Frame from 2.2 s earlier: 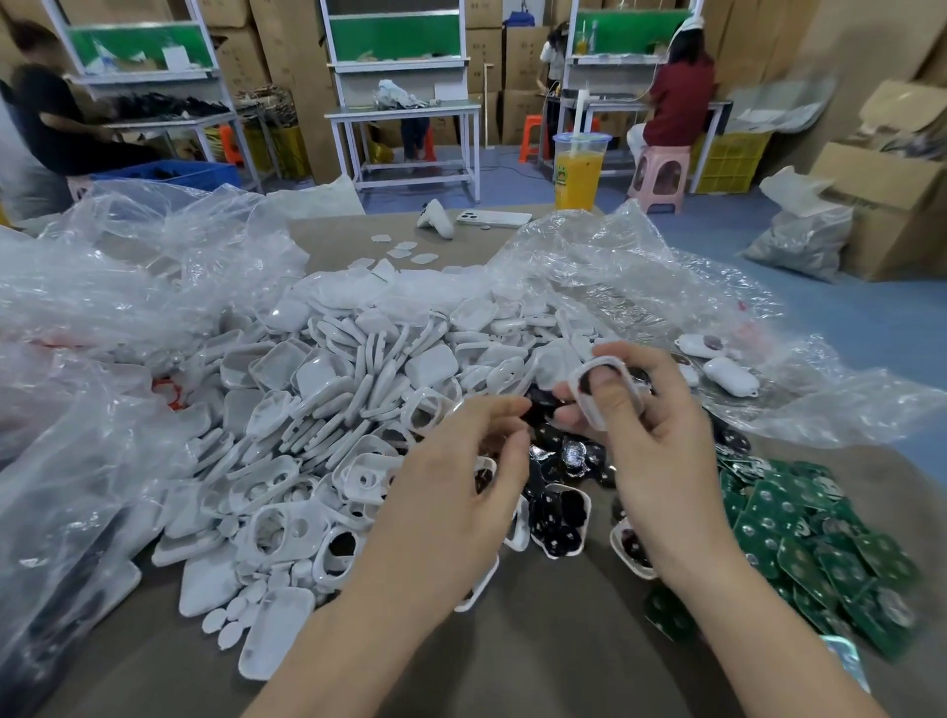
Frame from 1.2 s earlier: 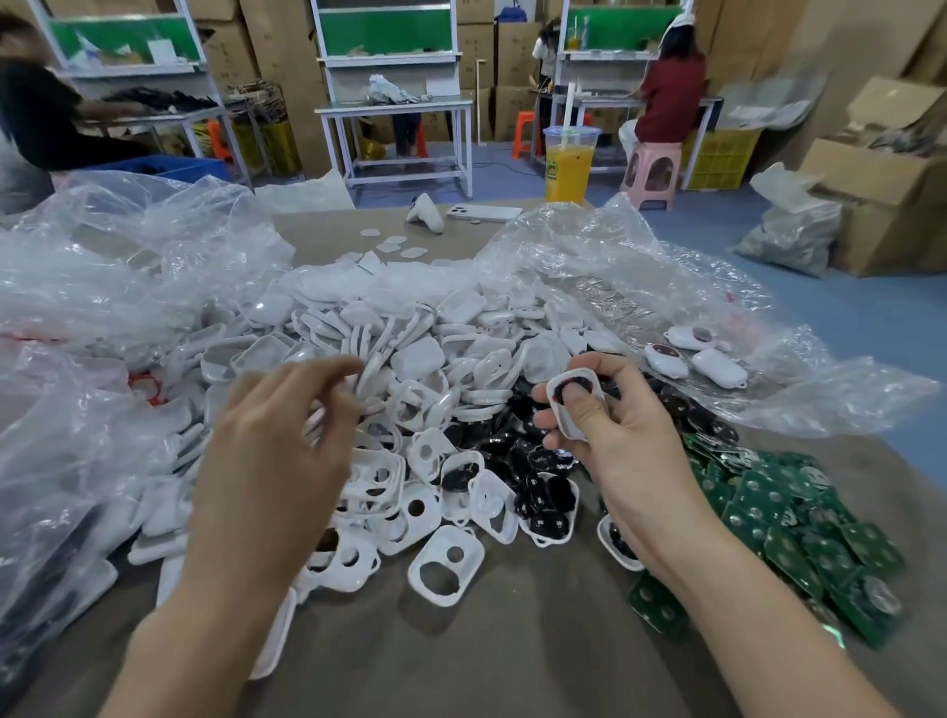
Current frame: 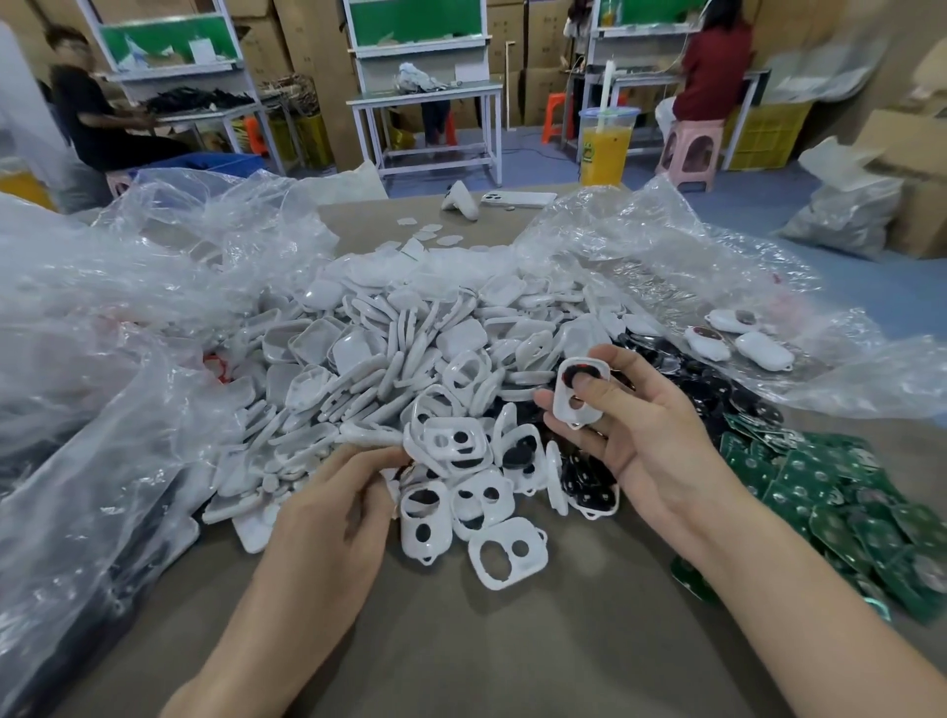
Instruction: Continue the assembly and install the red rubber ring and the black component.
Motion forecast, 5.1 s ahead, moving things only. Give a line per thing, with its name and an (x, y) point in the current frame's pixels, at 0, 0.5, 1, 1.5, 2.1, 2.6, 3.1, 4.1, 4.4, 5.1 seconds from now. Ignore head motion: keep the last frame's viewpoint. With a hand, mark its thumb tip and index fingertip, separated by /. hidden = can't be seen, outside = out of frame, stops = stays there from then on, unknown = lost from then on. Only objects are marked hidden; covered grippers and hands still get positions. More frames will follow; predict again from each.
white plastic shell with dark oval insert: (580, 391) (576, 385) (580, 380) (579, 377) (553, 394) (549, 394) (545, 396) (557, 398) (576, 503) (570, 582)
small round white button: hidden hidden (514, 371) (534, 389) hidden hidden hidden hidden hidden hidden
left hand: (382, 482)/(427, 458) (446, 406)/(461, 375) (511, 371)/(528, 363) (529, 389)/(537, 390) (539, 391)/(528, 398) (539, 396)/(537, 364) (531, 404)/(553, 377) (553, 421)/(542, 415) (580, 542)/(561, 523) (573, 638)/(557, 584)
right hand: (574, 387)/(581, 357) (574, 375)/(583, 355) (583, 367)/(582, 350) (583, 366)/(590, 353) (554, 383)/(564, 375) (557, 385)/(564, 377) (549, 388)/(559, 378) (554, 390)/(574, 385) (574, 488)/(590, 485) (571, 551)/(594, 549)

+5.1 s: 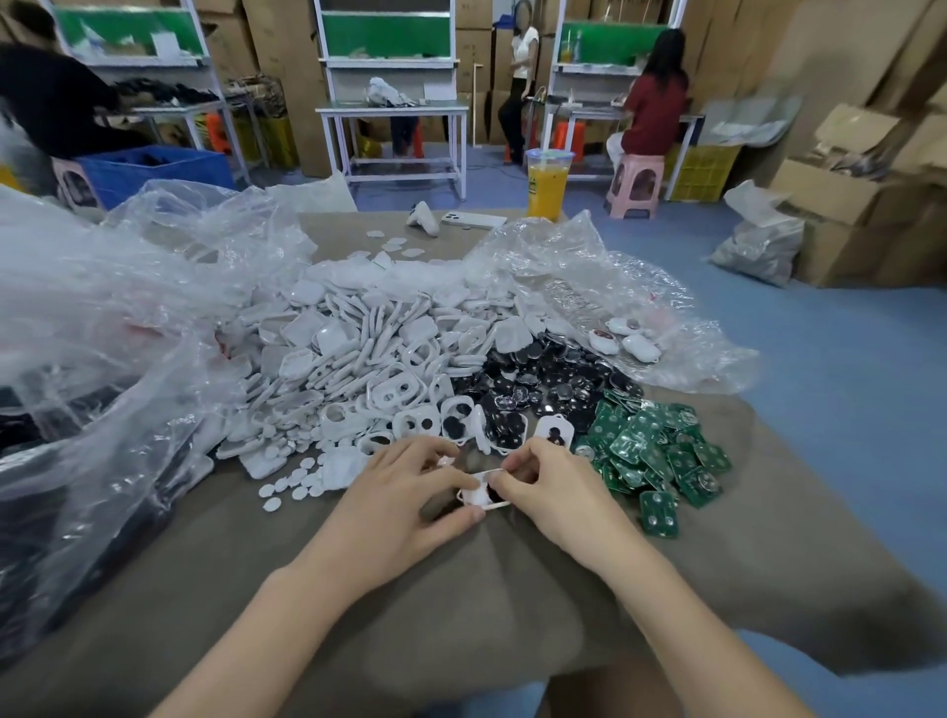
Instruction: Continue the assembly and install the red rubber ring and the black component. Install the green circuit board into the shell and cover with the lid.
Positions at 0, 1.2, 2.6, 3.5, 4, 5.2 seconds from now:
left hand: (482, 512)/(476, 489) (478, 508)/(467, 503) (406, 442)/(420, 435) (461, 455)/(470, 426) (434, 431)/(451, 418) (437, 439)/(443, 442)
right hand: (487, 469)/(504, 471) (488, 507)/(489, 499) (595, 462)/(578, 419) (491, 421)/(481, 392) (479, 442)/(466, 416) (494, 421)/(486, 411)

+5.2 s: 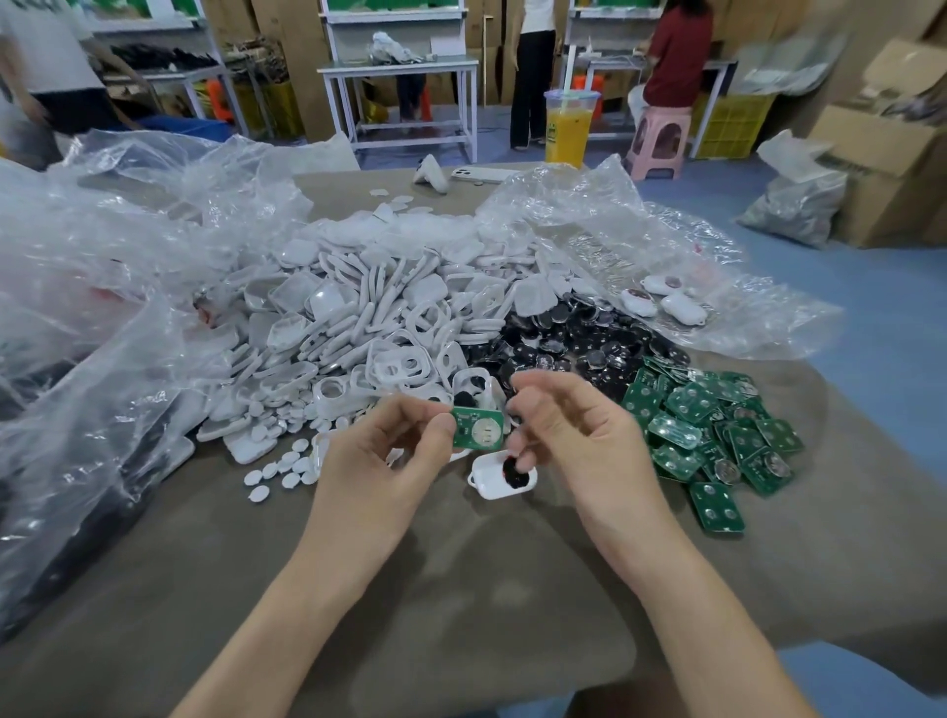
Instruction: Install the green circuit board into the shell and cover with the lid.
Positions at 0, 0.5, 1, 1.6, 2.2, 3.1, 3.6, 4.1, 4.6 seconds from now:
green circuit board with coin cell: (478, 429) (481, 417) (502, 403) (488, 396) (473, 388) (466, 391) (450, 409) (477, 439) (463, 431)
left hand: (446, 419)/(454, 422) (481, 442)/(473, 415) (494, 444)/(501, 409) (485, 433)/(453, 348) (456, 396)/(460, 416) (453, 412)/(453, 409) (438, 435)/(441, 421) (466, 464)/(468, 443) (436, 418)/(441, 427)
right hand: (517, 395)/(508, 384) (496, 428)/(477, 399) (503, 413)/(473, 383) (519, 399)/(490, 377) (578, 370)/(556, 353) (573, 391)/(565, 382) (530, 451)/(513, 402) (492, 510)/(497, 398) (499, 471)/(495, 400)

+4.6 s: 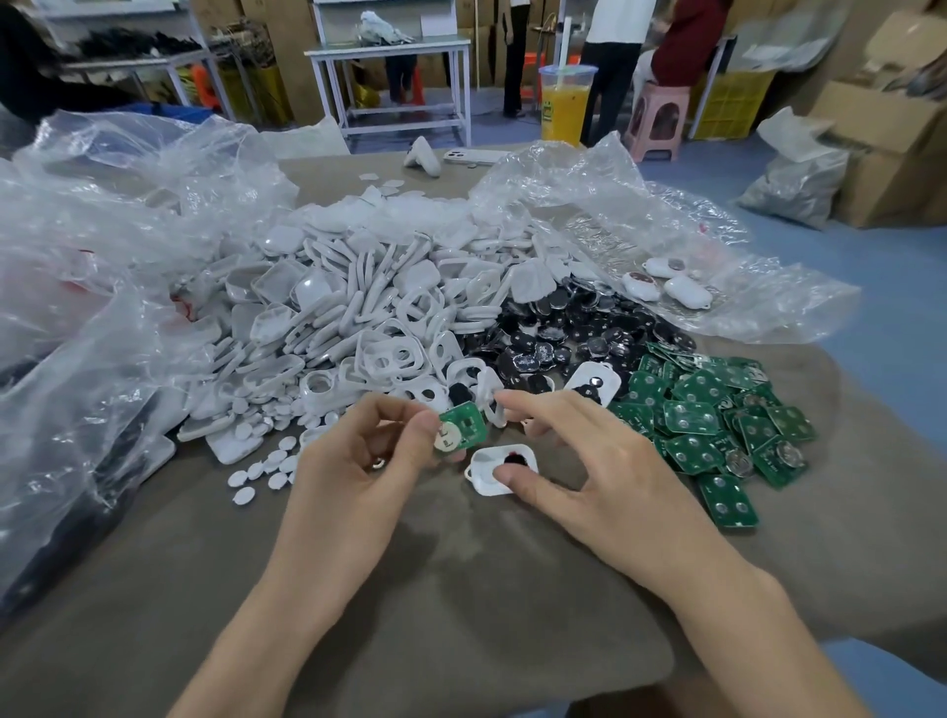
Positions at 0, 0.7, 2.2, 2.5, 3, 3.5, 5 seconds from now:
green circuit board with coin cell: (459, 429) (498, 441) (514, 466) (512, 466) (436, 481) (445, 480) (436, 477)
left hand: (429, 416)/(435, 425) (483, 459)/(488, 446) (509, 471)/(513, 469) (508, 474)/(513, 469) (422, 502)/(433, 488) (437, 493)/(445, 485) (414, 291)/(429, 300)
right hand: (499, 470)/(493, 394) (498, 471)/(497, 420) (516, 495)/(507, 399) (515, 495)/(506, 402) (573, 404)/(560, 368) (528, 289)/(526, 268) (457, 299)/(452, 302)

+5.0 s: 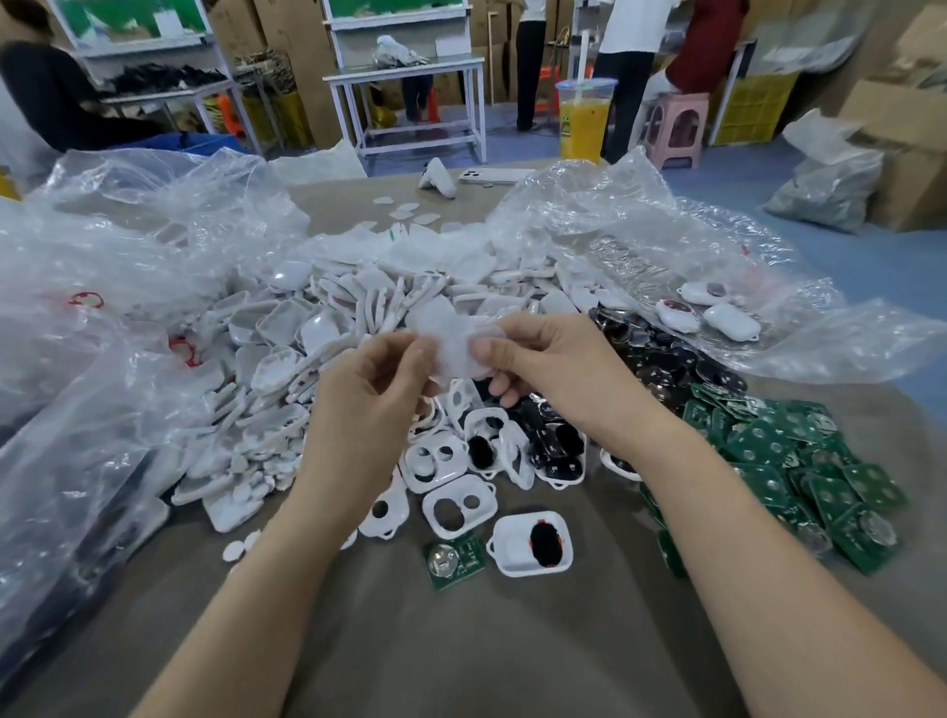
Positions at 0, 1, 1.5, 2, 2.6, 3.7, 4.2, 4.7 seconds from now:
thin translucent plastic sheet: (448, 338) (461, 348) (467, 352) (463, 360) (466, 374) (475, 359) (498, 383) (472, 370)
second translucent plastic sheet: (479, 343) (510, 394) (514, 395) (508, 392) (504, 391) (519, 397) stops
left hand: (426, 338)/(443, 349) (452, 365)/(453, 322) (456, 370)/(459, 323) (463, 368)/(467, 333) (461, 357)/(473, 341) (455, 367)/(446, 353) (471, 388)/(483, 374) (455, 366)/(464, 388)
right hand: (474, 346)/(469, 348) (479, 321)/(468, 318) (486, 325)/(469, 314) (484, 349)/(463, 327) (472, 354)/(453, 318) (482, 342)/(472, 312) (490, 348)/(471, 326) (516, 312)/(492, 316)

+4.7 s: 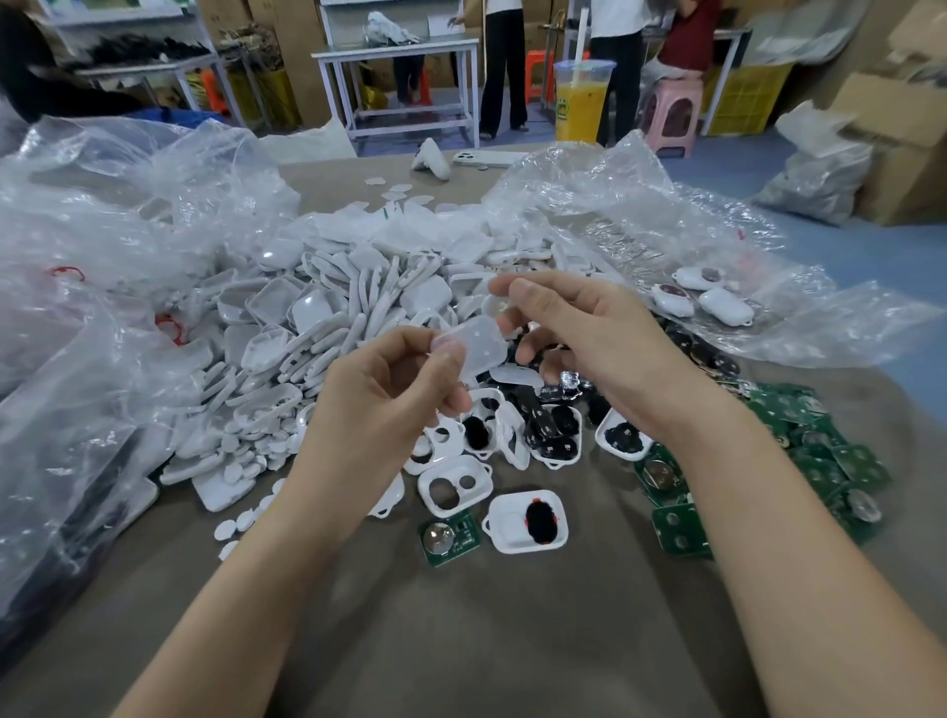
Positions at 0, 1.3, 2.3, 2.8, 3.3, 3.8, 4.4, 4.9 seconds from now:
thin translucent plastic sheet: (471, 346) (532, 527) (536, 530) (536, 522) stops
left hand: (454, 342)/(462, 365) (494, 563)/(519, 557) (494, 591)/(556, 539) (502, 564)/(518, 541) (497, 546)/(499, 538) (521, 560)/(512, 552) stops
right hand: (515, 289)/(491, 293) (538, 563)/(508, 461) (542, 569)/(507, 447) (538, 560)/(508, 440) (542, 565)/(542, 542) (541, 566)/(545, 556) (539, 575)/(538, 520) (546, 564)/(556, 539)

